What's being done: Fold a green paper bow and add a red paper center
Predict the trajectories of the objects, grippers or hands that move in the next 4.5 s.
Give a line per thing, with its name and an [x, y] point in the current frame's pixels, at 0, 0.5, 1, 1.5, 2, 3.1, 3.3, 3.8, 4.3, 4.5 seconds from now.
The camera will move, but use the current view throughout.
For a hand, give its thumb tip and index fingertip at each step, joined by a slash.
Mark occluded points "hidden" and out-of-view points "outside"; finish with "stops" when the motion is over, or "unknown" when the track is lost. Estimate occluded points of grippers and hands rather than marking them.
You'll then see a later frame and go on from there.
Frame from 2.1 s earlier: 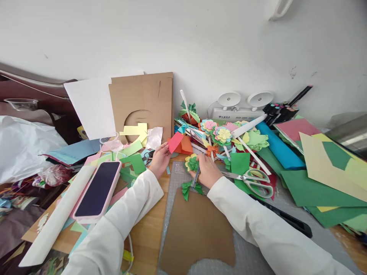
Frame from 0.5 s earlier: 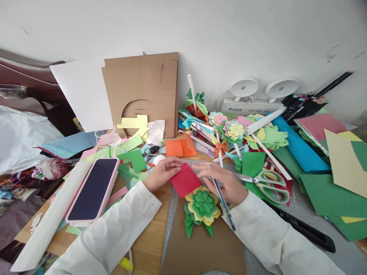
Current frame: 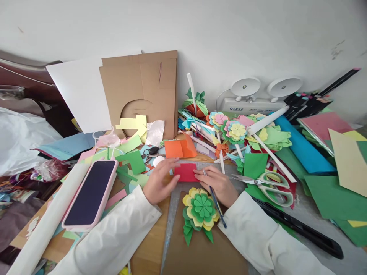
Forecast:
blue ballpoint pen: [216, 201] [215, 202] [214, 201] [215, 202] [215, 203] [207, 152] [204, 151] [203, 151] [207, 150] [209, 153]
left hand: [179, 176]/[183, 167] [177, 181]/[183, 176] [179, 181]/[184, 173] [179, 181]/[184, 173] stops
right hand: [201, 179]/[193, 177] [201, 180]/[192, 178] [202, 180]/[193, 177] [203, 180]/[194, 176] [202, 180]/[194, 178] [187, 155]/[194, 159] [188, 157]/[194, 159] [188, 157]/[193, 159] [189, 155]/[195, 158] [187, 151]/[193, 155]

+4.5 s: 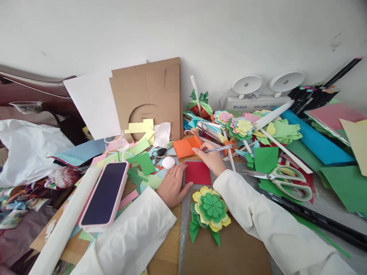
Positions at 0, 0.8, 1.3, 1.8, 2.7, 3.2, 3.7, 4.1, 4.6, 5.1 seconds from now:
red paper square: [198, 173] [198, 173] [198, 173] [198, 173] [198, 173] [199, 171] [199, 172] [206, 183] [215, 196] [224, 210]
green and yellow paper flower: [211, 208] [211, 208] [194, 164] [182, 147] stops
blue ballpoint pen: [217, 149] outside [272, 252] [261, 251] [256, 241] [248, 240] [253, 240] [252, 268] outside outside
brown cardboard piece with curved cutout: [224, 248] [224, 248] [224, 248] [224, 248] [224, 248] [220, 248] [220, 254] outside outside [327, 203]
left hand: [192, 183]/[190, 167] [201, 183]/[201, 169] [201, 183]/[197, 156] [202, 189]/[198, 170] [164, 154]/[165, 147] [194, 181]/[195, 175] [188, 183]/[195, 178] [177, 184]/[182, 176] unknown
right hand: [195, 148]/[201, 152] [232, 256]/[221, 246] [244, 218]/[239, 213] [239, 218]/[232, 213] [238, 213]/[233, 209] [231, 212]/[232, 208] [229, 222]/[240, 215] [229, 246]/[240, 235] outside [365, 218]/[363, 213]

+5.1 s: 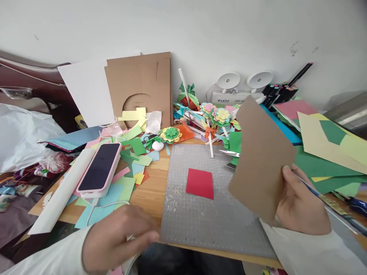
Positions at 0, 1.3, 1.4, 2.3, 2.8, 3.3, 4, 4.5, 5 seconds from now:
blue ballpoint pen: [330, 205] [220, 196] [220, 196] [220, 196] [231, 164] [223, 163] [220, 162] stops
brown cardboard piece with curved cutout: [263, 159] [174, 181] stops
left hand: [156, 230]/[162, 240] [163, 175]/[149, 148] [179, 194]/[179, 161] unknown
right hand: [283, 167]/[284, 165] [202, 189]/[201, 178] [202, 188]/[201, 178] [202, 188]/[201, 179] [204, 157]/[207, 163] [202, 160]/[211, 166] stops

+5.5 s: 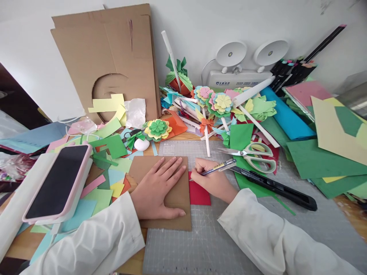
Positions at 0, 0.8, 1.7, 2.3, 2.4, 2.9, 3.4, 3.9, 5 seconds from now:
blue ballpoint pen: [216, 168] [229, 167] [278, 202] [241, 199] [241, 205] [228, 207] [229, 205] [204, 163] [216, 166]
brown cardboard piece with curved cutout: [163, 192] [164, 205] [164, 223] [204, 230] [205, 229] [208, 228] stops
right hand: [194, 171]/[205, 175] [204, 157]/[217, 168] [236, 166]/[222, 168] [209, 189]/[211, 186] [210, 190]/[211, 188] [207, 189]/[200, 191] [206, 189]/[201, 189] [177, 171]/[188, 172] [192, 168]/[199, 171]

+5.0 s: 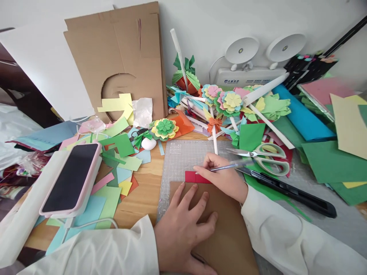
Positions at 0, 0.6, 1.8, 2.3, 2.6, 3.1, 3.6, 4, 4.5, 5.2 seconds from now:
red paper square: [196, 177] [203, 186] [175, 162] [172, 164] [177, 169] [167, 165] [166, 166] [170, 169] [169, 169] [174, 177]
blue ballpoint pen: [225, 167] [235, 208] [221, 192] stops
cream and green handled scissors: [262, 157] [262, 157] [253, 154] [256, 153] [225, 167] [217, 193] [202, 215] [202, 213] [201, 213] [199, 211]
left hand: outside/[218, 216] outside/[211, 230] [173, 170]/[173, 166] [170, 171]/[172, 174] [176, 176]/[178, 178] [167, 175]/[164, 194] [171, 175]/[163, 197] [173, 180]/[168, 203] [172, 178]/[168, 197] [177, 187]/[172, 208]
right hand: [199, 168]/[207, 172] [213, 178]/[208, 178] [273, 164]/[265, 156] [262, 162]/[260, 154] [215, 177]/[219, 169] [214, 185]/[201, 197] [196, 212]/[196, 231] [196, 210]/[196, 229] [194, 213]/[197, 229] [195, 219]/[195, 230]

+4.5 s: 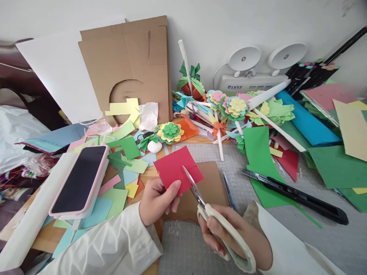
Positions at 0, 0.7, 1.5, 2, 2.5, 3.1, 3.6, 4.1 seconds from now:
red paper square: [178, 170] [183, 179] [199, 215] [206, 186] [169, 151] [191, 169] stops
cream and green handled scissors: [210, 215] [209, 214] [228, 195] [234, 193] [211, 214] [209, 217] stops
left hand: [182, 180]/[177, 199] [186, 189]/[181, 210] [192, 214]/[178, 229] [197, 199]/[191, 214] [162, 164]/[166, 180] [187, 186]/[187, 203] stops
right hand: [205, 215]/[206, 232] [206, 221]/[205, 233] [210, 207]/[213, 205] [209, 197]/[211, 196] [209, 213]/[201, 230] [208, 219]/[197, 235] [211, 222]/[198, 237] [208, 222]/[199, 236]

